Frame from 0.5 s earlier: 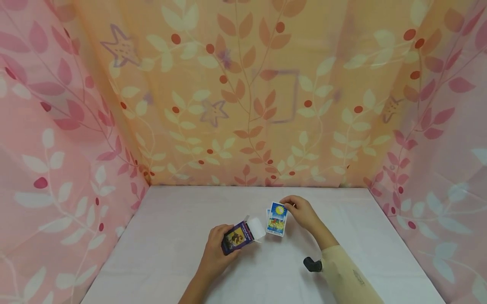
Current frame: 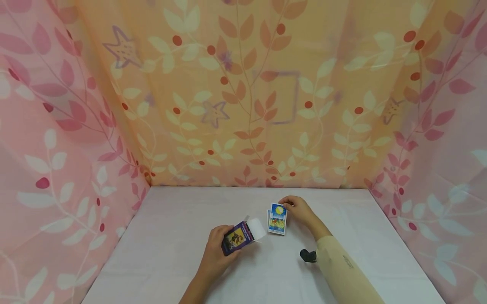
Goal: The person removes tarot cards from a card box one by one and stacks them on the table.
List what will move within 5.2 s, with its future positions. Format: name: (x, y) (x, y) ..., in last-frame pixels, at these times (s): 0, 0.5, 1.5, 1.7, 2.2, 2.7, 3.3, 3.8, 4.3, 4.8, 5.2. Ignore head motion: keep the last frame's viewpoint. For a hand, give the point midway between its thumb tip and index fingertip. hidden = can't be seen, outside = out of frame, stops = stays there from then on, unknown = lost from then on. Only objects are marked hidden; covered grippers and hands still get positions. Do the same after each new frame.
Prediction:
right hand: (282, 205) (278, 207) (276, 209) (276, 209) (276, 208) (280, 208) (278, 215) (271, 224) (262, 230) (257, 236) (255, 238)

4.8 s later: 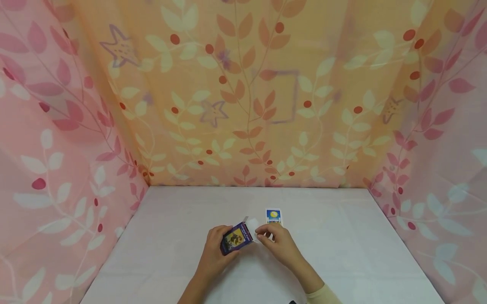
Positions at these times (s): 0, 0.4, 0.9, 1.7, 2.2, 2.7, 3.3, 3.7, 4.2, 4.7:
dark striped tarot card: hidden hidden hidden hidden (251, 232) (252, 232) (253, 231) (256, 228) (259, 226) (263, 224)
right hand: (255, 236) (254, 238) (253, 237) (253, 240) (255, 239) (256, 236) (259, 232) (265, 228) (271, 224) (278, 219)

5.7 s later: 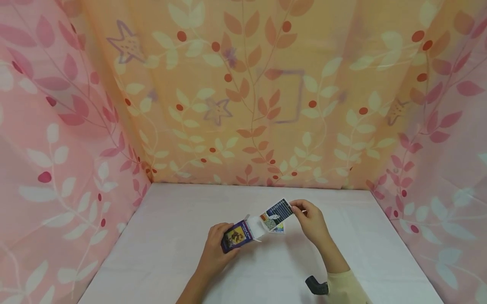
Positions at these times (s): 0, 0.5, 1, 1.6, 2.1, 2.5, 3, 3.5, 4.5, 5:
right hand: (291, 207) (292, 198) (283, 198) (280, 202) (278, 204) (276, 206) (276, 208) (277, 204) (277, 204) (275, 211)

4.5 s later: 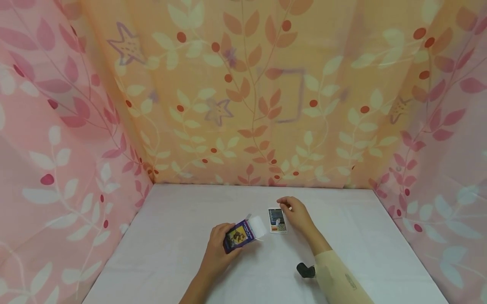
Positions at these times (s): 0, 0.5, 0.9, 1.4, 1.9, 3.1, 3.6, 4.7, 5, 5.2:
white tarot card with two figures: hidden hidden hidden hidden hidden hidden (255, 234) (258, 226) (260, 225) (262, 223)
right hand: (279, 204) (276, 211) (274, 217) (266, 226) (260, 233) (256, 237) (256, 239) (269, 227) (274, 223) (277, 220)

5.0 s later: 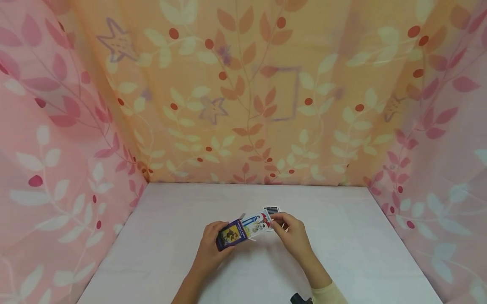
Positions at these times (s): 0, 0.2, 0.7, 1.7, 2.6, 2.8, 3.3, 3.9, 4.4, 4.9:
white tarot card with two figures: (256, 224) (257, 222) (266, 216) (275, 208) (276, 209) (276, 211) (275, 214) (273, 216) stops
right hand: (270, 221) (273, 219) (281, 209) (284, 196) (280, 196) (280, 199) (277, 201) (275, 204) stops

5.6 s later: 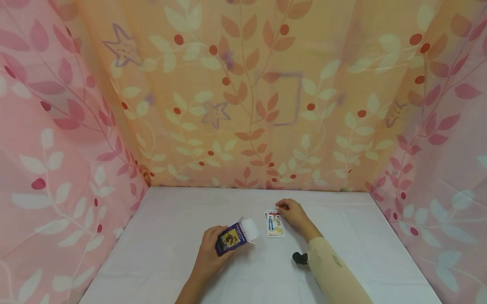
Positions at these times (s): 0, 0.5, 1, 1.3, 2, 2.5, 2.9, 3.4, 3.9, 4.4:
right hand: (276, 209) (276, 210) (275, 219) (273, 222) (270, 229) (262, 234) (256, 239) (254, 242) stops

